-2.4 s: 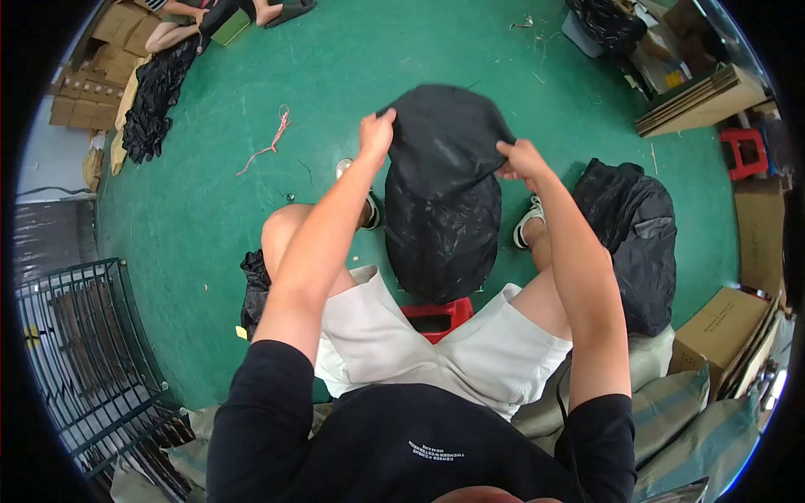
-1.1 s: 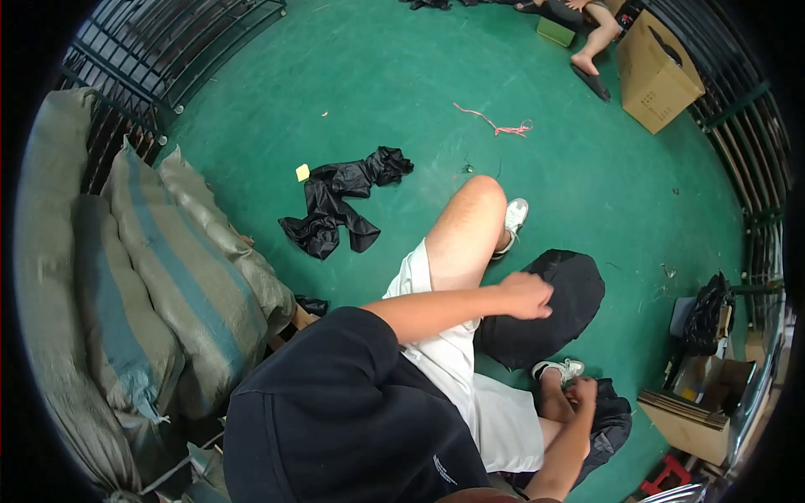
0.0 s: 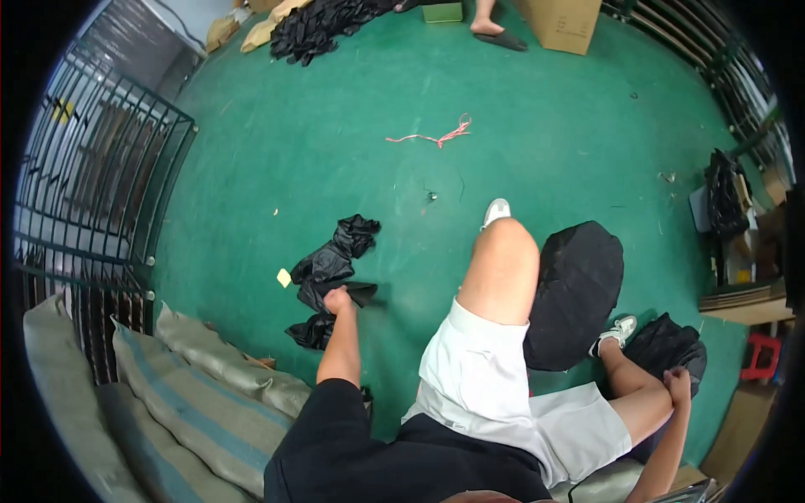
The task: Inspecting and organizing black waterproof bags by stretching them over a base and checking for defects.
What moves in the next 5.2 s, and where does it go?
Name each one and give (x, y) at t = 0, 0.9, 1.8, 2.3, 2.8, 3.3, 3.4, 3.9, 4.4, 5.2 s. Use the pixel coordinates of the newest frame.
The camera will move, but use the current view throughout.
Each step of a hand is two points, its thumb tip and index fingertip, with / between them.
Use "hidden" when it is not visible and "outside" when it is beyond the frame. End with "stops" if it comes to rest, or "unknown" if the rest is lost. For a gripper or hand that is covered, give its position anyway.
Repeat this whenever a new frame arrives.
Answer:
black waterproof bag: (337, 290) (729, 263) (741, 234) (721, 250) (717, 250) (707, 257) (706, 261) (721, 253) (703, 246) (709, 242)
left hand: (340, 284)/(341, 288) (648, 264)/(648, 261) (656, 191)/(654, 197) (645, 170)/(645, 184) (655, 204)/(651, 212) (636, 245)/(636, 204) (639, 255)/(647, 218) (656, 214)/(648, 226) (639, 214)/(636, 206) (647, 179)/(648, 194)
right hand: (670, 370)/(670, 374) (694, 249)/(679, 234) (647, 249)/(674, 242) (681, 251)/(678, 253) (672, 256)/(677, 250) (677, 252)/(681, 245) (677, 251)/(680, 244) (665, 248)/(681, 239) (676, 258)/(667, 251) (670, 247)/(663, 251)

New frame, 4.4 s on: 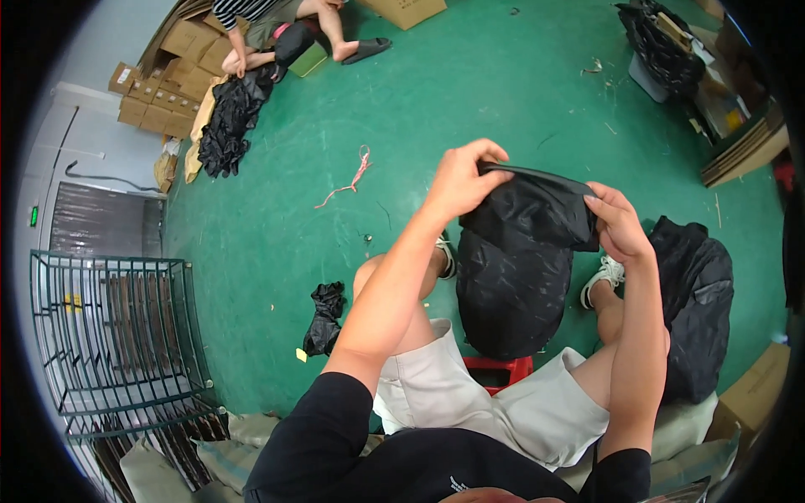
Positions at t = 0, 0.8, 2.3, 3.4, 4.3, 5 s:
black waterproof bag: (535, 206) (519, 199) (543, 205) (555, 206) (560, 232) (558, 240)
left hand: (506, 175)/(500, 168) (477, 140)/(498, 150) (489, 173)/(483, 159) (485, 152)/(514, 164) (503, 205)/(541, 203) (483, 217)/(524, 187)
right hand: (584, 193)/(568, 192) (581, 179)/(575, 187) (614, 176)/(600, 168) (637, 186)/(614, 172) (630, 186)/(610, 178) (628, 187)/(605, 179)

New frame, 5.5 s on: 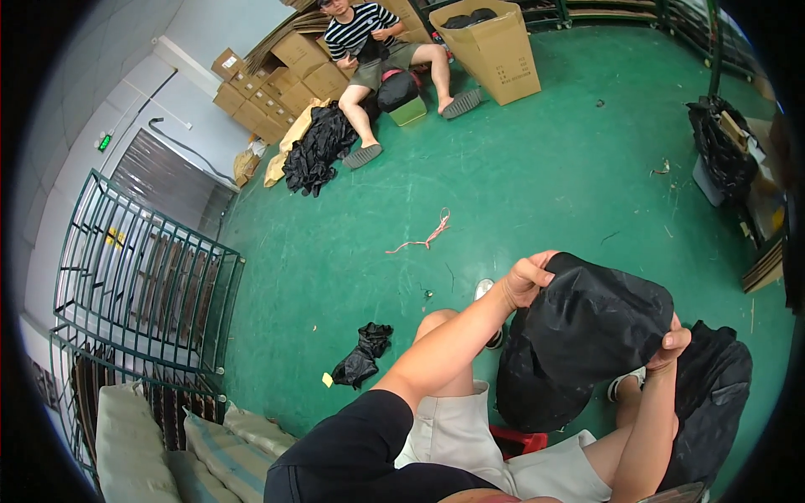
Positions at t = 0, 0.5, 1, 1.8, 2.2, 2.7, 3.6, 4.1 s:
black waterproof bag: (596, 321) (612, 316) (632, 315) (613, 289) (611, 285) (621, 280) (604, 293) (621, 284)
left hand: (546, 278)/(576, 271) (545, 307)/(601, 273) (580, 289)/(604, 286) (555, 232)/(580, 234) (548, 215)/(586, 230) (579, 254)/(592, 235) (581, 259)/(588, 247) (575, 243)/(582, 239)
right hand: (665, 344)/(643, 291) (680, 299)/(659, 284) (702, 280)/(687, 269) (686, 289)/(661, 269) (685, 268)/(657, 264) (689, 267)/(669, 253) (647, 284)/(645, 269) (669, 273)/(667, 260)

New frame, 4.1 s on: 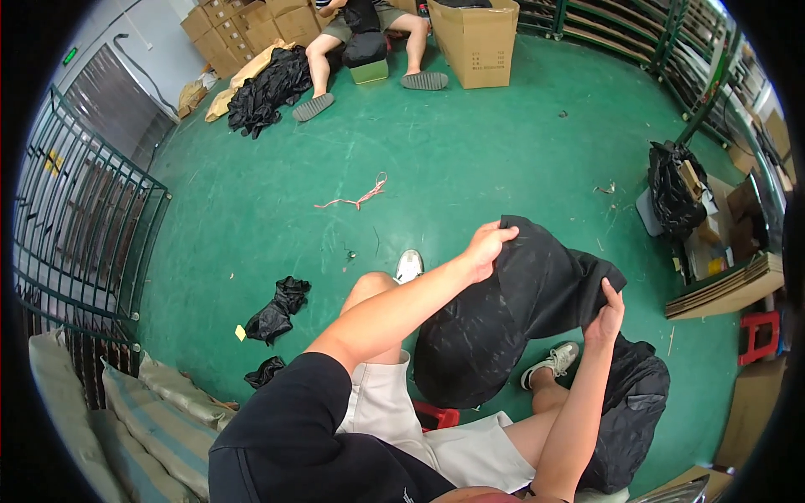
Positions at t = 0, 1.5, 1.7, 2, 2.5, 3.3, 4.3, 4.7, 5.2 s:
black waterproof bag: (553, 279) (481, 321) (481, 322) (477, 327) (477, 331) (477, 330) (480, 330) (477, 332) (468, 335)
left hand: (516, 231)/(523, 230) (443, 324)/(436, 329) (433, 315)/(434, 323) (424, 324)/(422, 331) (429, 325)/(427, 333) (428, 342)/(420, 349) (427, 332)/(426, 338) (458, 360)/(454, 324) (429, 372)/(434, 351)
right hand: (602, 280)/(602, 268) (520, 340)/(519, 342) (513, 345)/(513, 347) (501, 358)/(504, 359) (505, 361)/(503, 368) (506, 362)/(506, 364) (514, 363)/(516, 367) (497, 360)/(509, 343) (558, 359)/(561, 350)

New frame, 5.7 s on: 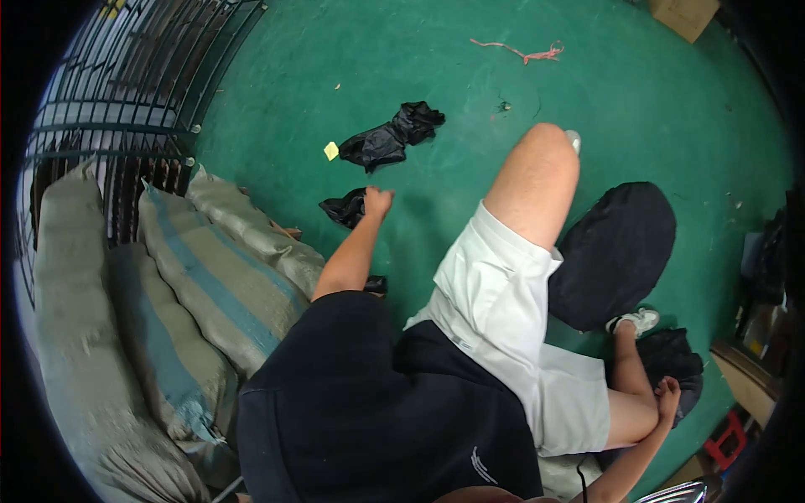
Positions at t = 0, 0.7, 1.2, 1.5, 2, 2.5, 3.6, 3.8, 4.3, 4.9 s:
black waterproof bag: (345, 209) (350, 215) (429, 168) (563, 81) (725, 212) (715, 248) (711, 239) (708, 248) (721, 271) (718, 271)
left hand: (397, 192)/(380, 187) (391, 231)/(378, 223) (426, 136)/(416, 131) (572, 64)/(560, 57) (731, 170)/(728, 168) (728, 245)/(731, 226) (722, 200)/(709, 205) (718, 203)/(705, 207) (721, 208)/(732, 219) (712, 187)/(709, 189)
right hand: (666, 381)/(668, 379) (672, 405)/(670, 405) (670, 337)/(671, 334) (662, 311)/(665, 305) (675, 276)/(684, 268) (719, 251)/(718, 237) (724, 265)/(722, 263) (722, 268)/(717, 265) (741, 299)/(736, 281) (745, 300)/(741, 281)

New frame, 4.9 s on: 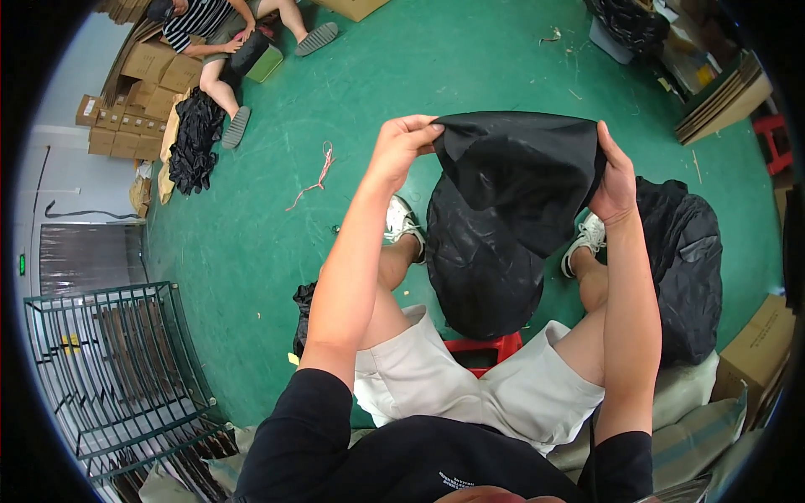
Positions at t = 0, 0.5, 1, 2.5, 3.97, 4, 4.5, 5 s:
black waterproof bag: (522, 172) (499, 149) (503, 115) (503, 133) (487, 242) (489, 241) (486, 250) (460, 273)
left hand: (439, 125)/(444, 127) (399, 153)/(429, 92) (392, 117)/(412, 87) (447, 111)/(446, 105) (440, 244)/(434, 243) (442, 245)/(436, 245) (466, 283)/(445, 272) (452, 281)/(435, 264)
right hand: (599, 123)/(570, 122) (607, 120)/(575, 110) (634, 114)/(582, 103) (557, 125)/(542, 120) (523, 265)/(536, 259) (522, 266)/(534, 263) (525, 277)/(536, 285) (611, 230)/(621, 233)

